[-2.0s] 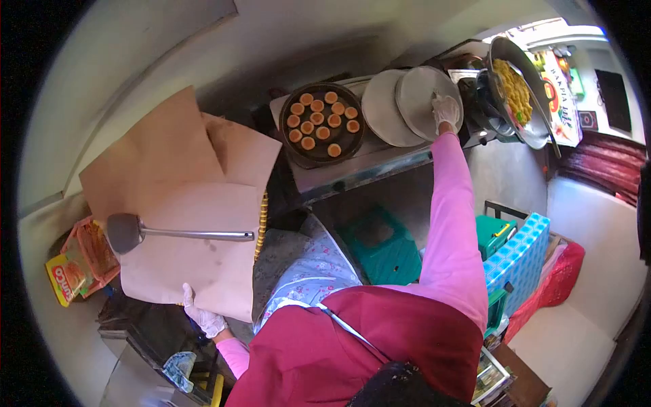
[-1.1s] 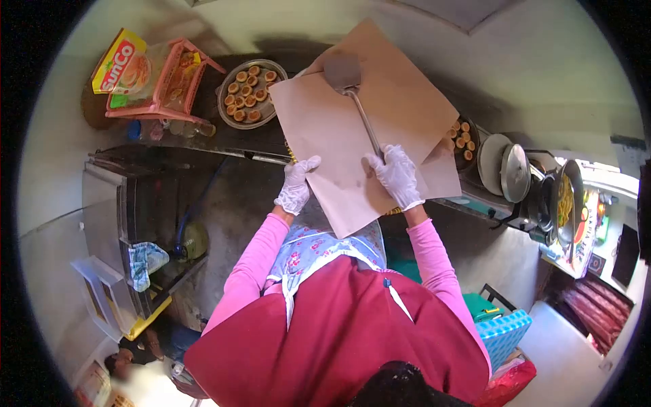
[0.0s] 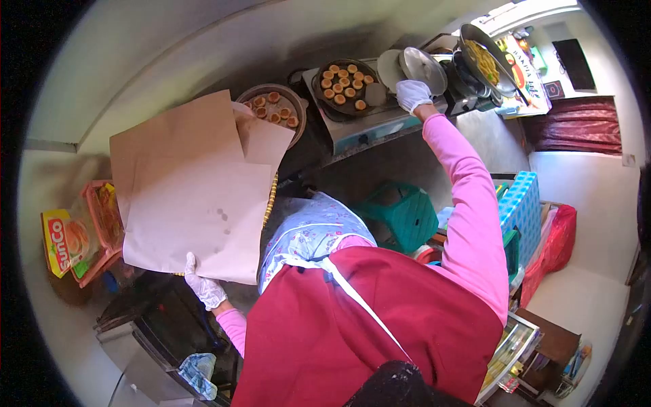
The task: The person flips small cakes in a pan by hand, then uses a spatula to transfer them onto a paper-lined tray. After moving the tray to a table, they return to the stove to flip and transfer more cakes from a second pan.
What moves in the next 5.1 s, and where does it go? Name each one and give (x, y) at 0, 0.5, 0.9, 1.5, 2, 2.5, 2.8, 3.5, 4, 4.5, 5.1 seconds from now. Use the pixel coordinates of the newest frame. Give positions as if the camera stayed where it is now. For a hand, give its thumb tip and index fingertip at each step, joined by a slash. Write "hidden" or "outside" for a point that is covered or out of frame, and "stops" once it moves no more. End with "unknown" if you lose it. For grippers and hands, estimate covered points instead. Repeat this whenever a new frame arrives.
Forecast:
woven tray lined with brown paper: (198, 188) (203, 181) (220, 165) (242, 148) (254, 135) (295, 123) (284, 134) (231, 169) (237, 165) (244, 158) (247, 155)
long metal spatula: (393, 96) (384, 97) (379, 95) (361, 92) (381, 91) (349, 90) (397, 56) (365, 92) (362, 82) (369, 95) (355, 89)
batch of four small round cakes: hidden hidden hidden hidden (354, 77) (309, 93) (279, 119) (217, 159) (223, 153) (233, 147) (237, 143)
left hand: (189, 256)/(195, 249) (194, 249)/(200, 243) (205, 231)/(209, 225) (219, 208)/(222, 203) (228, 188)/(224, 183) (259, 167)/(254, 161) (250, 187)/(248, 182) (213, 238)/(218, 231) (217, 233)/(223, 226) (223, 223)/(224, 216) (224, 218)/(225, 210)
right hand: (401, 92)/(403, 93) (403, 95)/(406, 93) (398, 102)/(398, 102) (380, 105)/(374, 100) (405, 104)/(399, 98) (389, 90)/(381, 83) (434, 74)/(431, 65) (389, 95)/(385, 94) (383, 88)/(379, 86) (393, 107)/(388, 103) (375, 100)/(374, 97)

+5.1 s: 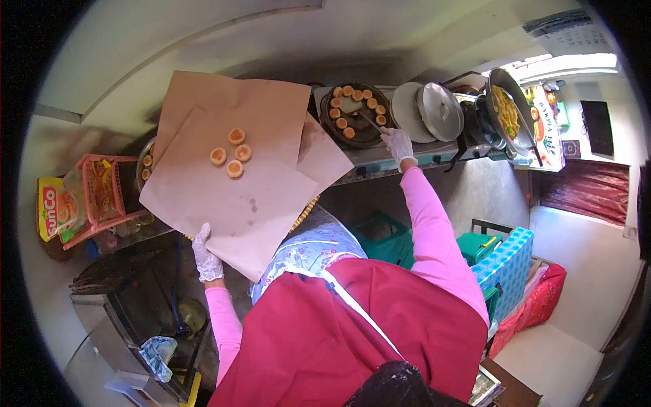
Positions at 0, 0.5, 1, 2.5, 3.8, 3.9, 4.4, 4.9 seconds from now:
woven tray lined with brown paper: (240, 168) (248, 166) (262, 155) (237, 182) (259, 158) (265, 157) (258, 165) (238, 170)
long metal spatula: (366, 119) (360, 123) (386, 126) (374, 114) (377, 126) (362, 139) (385, 115) (367, 128)
batch of four small round cakes: (233, 154) (242, 151) (263, 138) (224, 165) (258, 139) (265, 137) (252, 146) (225, 156)
batch of three small round cakes: hidden (341, 105) (356, 100) (245, 172) hidden hidden hidden hidden
batch of three small round cakes: hidden hidden hidden hidden (339, 104) (323, 122) (294, 153) (268, 153)
left hand: (206, 226)/(208, 218) (211, 220)/(214, 214) (224, 199)/(225, 194) (208, 241)/(213, 236) (220, 206)/(220, 198) (224, 203)/(226, 196) (220, 216)/(224, 208) (209, 231)/(214, 226)
right hand: (383, 135)/(383, 131) (376, 142)/(375, 134) (419, 155)/(417, 147) (395, 123)/(393, 119) (412, 158)/(409, 148) (402, 165)/(398, 152) (400, 136)/(399, 131) (385, 148)/(382, 144)

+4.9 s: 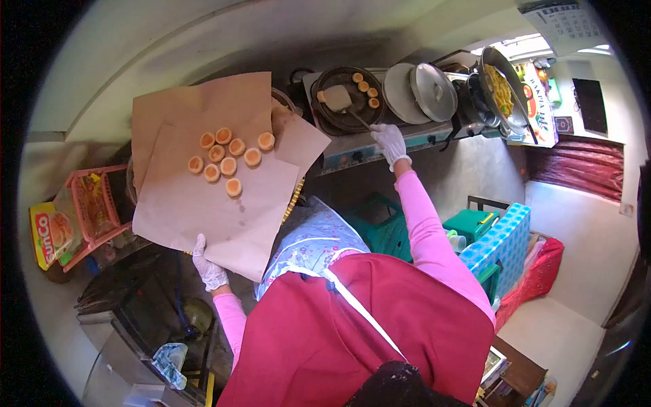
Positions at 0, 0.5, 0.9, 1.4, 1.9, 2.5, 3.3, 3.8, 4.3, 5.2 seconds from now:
woven tray lined with brown paper: (224, 171) (223, 167) (222, 169) (223, 169) (224, 167) (227, 164) (254, 145) (242, 157) (232, 159) (237, 160)
long metal spatula: (354, 114) (372, 119) (357, 119) (350, 119) (361, 126) (350, 110) (318, 131) (362, 130) (361, 112) (359, 107)
batch of four small round cakes: (209, 158) (208, 153) (208, 155) (209, 155) (211, 153) (214, 149) (251, 125) (234, 140) (219, 146) (229, 140)
batch of three small round cakes: (252, 150) (253, 148) (252, 149) (254, 149) (255, 148) (258, 145) (294, 133) (277, 143) (264, 141) (272, 139)
batch of three small round cakes: hidden hidden hidden hidden hidden (357, 88) (282, 101) (243, 103) (223, 109) (234, 107)
pair of small round cakes: hidden hidden hidden hidden hidden hidden hidden (353, 85) (353, 85) (338, 72)
left hand: (201, 237)/(206, 231) (196, 234)/(201, 229) (197, 235)/(201, 230) (197, 235)/(201, 230) (198, 232)/(202, 226) (199, 227)/(201, 218) (217, 194)/(218, 186) (210, 213)/(213, 205) (208, 224)/(212, 219) (213, 215)/(211, 207)
right hand: (374, 133)/(371, 130) (393, 137)/(390, 132) (376, 140)/(373, 135) (372, 138)/(370, 132) (373, 143)/(367, 142) (346, 125)/(342, 125) (350, 180)/(345, 163) (376, 150)/(370, 147) (359, 134)/(358, 137) (377, 150)/(374, 131)

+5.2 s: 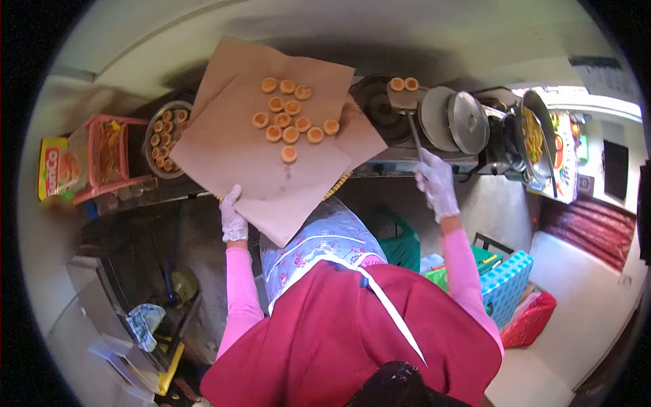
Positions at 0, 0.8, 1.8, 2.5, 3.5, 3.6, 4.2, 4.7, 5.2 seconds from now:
woven tray lined with brown paper: (277, 140) (241, 160) (213, 233) (206, 230) (210, 236) (209, 236) (211, 231) (212, 230) (219, 233)
long metal spatula: (411, 122) (359, 93) (202, 109) (339, 76) (302, 103) (306, 109) (284, 130) (235, 163) (236, 139)
flat round aluminium lid: hidden hidden (239, 113) (364, 99) (366, 105) stops
batch of four small round cakes: (274, 119) (232, 140) hidden hidden hidden hidden hidden hidden hidden
batch of three small round cakes: (316, 129) (279, 140) hidden hidden hidden hidden hidden hidden hidden
batch of three small round cakes: (287, 88) (240, 104) (189, 198) (174, 202) (180, 199) (179, 198) (184, 193) (186, 192) (193, 196)
batch of four browned round cakes: hidden hidden hidden hidden hidden hidden (259, 149) (207, 179) hidden
left hand: (238, 188)/(237, 180) (214, 213)/(215, 204) (233, 293)/(238, 283) (226, 288)/(232, 282) (219, 293)/(222, 286) (219, 293)/(222, 285) (214, 286)/(216, 279) (216, 281)/(217, 274) (225, 287)/(228, 279)
right hand: (419, 167)/(418, 149) (395, 149)/(394, 128) (233, 123)/(236, 110) (353, 111)/(363, 109) (329, 94)/(327, 90) (334, 92)/(335, 87) (323, 127)/(319, 120) (290, 147)/(276, 138) (282, 131)/(280, 123)

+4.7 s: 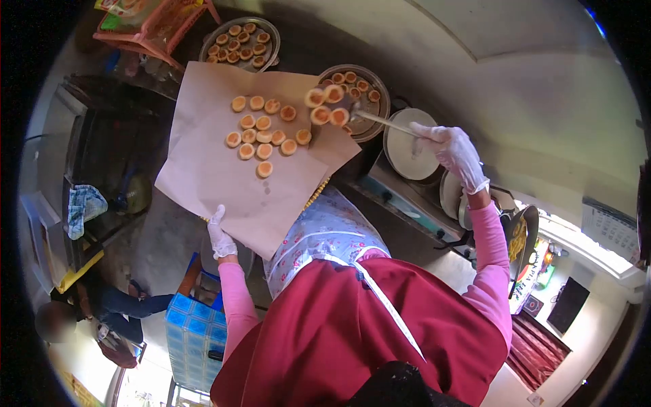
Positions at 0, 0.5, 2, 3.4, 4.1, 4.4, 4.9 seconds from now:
woven tray lined with brown paper: (251, 155) (257, 162) (249, 173) stops
long metal spatula: (366, 115) (394, 102) (379, 119) (375, 124) (356, 139) (375, 151) (369, 122)
left hand: (221, 207)/(223, 201) (227, 218)/(231, 213) (230, 231)/(233, 225) (233, 234)/(235, 228) (228, 229)/(234, 222) (230, 233)/(233, 226) (234, 238)/(239, 231)
right hand: (426, 140)/(417, 127) (441, 128)/(436, 121) (424, 148)/(420, 138) (411, 150)/(408, 143) (410, 203)/(400, 181) (410, 171)/(403, 163) (388, 147)/(387, 146)

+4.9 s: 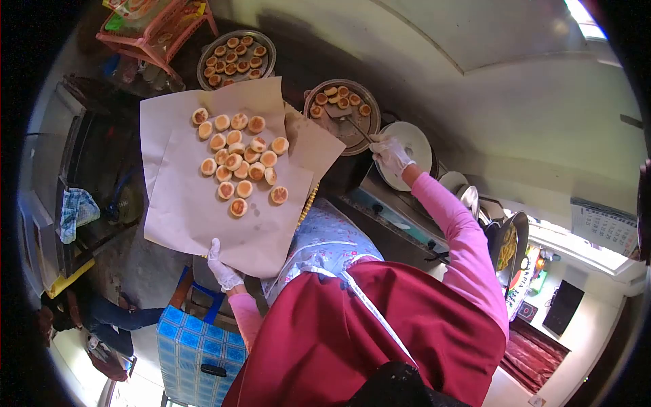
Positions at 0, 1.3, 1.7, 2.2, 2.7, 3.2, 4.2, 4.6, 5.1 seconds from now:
woven tray lined with brown paper: (232, 178) (246, 161) (244, 169) (243, 171) (243, 169) (242, 169) (240, 171) (241, 169) (211, 191)
long metal spatula: (354, 124) (345, 98) (377, 151) (371, 135) (376, 120) (368, 128) (312, 160) (378, 150) (381, 135)
batch of browned round cakes: hidden hidden hidden hidden (349, 96) (351, 101) (274, 143) (279, 133) (231, 148)
left hand: (215, 240)/(221, 234) (218, 221)/(221, 214) (220, 233)/(226, 227) (227, 237)/(232, 230) (226, 238)/(229, 232) (223, 236)/(227, 229) (218, 227)/(220, 220) (220, 232)/(222, 224) (207, 260)/(211, 254)
right hand: (373, 149)/(372, 148) (413, 154)/(399, 126) (402, 174)/(401, 178) (373, 158)/(371, 153) (409, 152)/(405, 149) (388, 160)/(386, 152) (377, 235)/(360, 208) (406, 192)/(401, 179) (422, 159)/(417, 153)

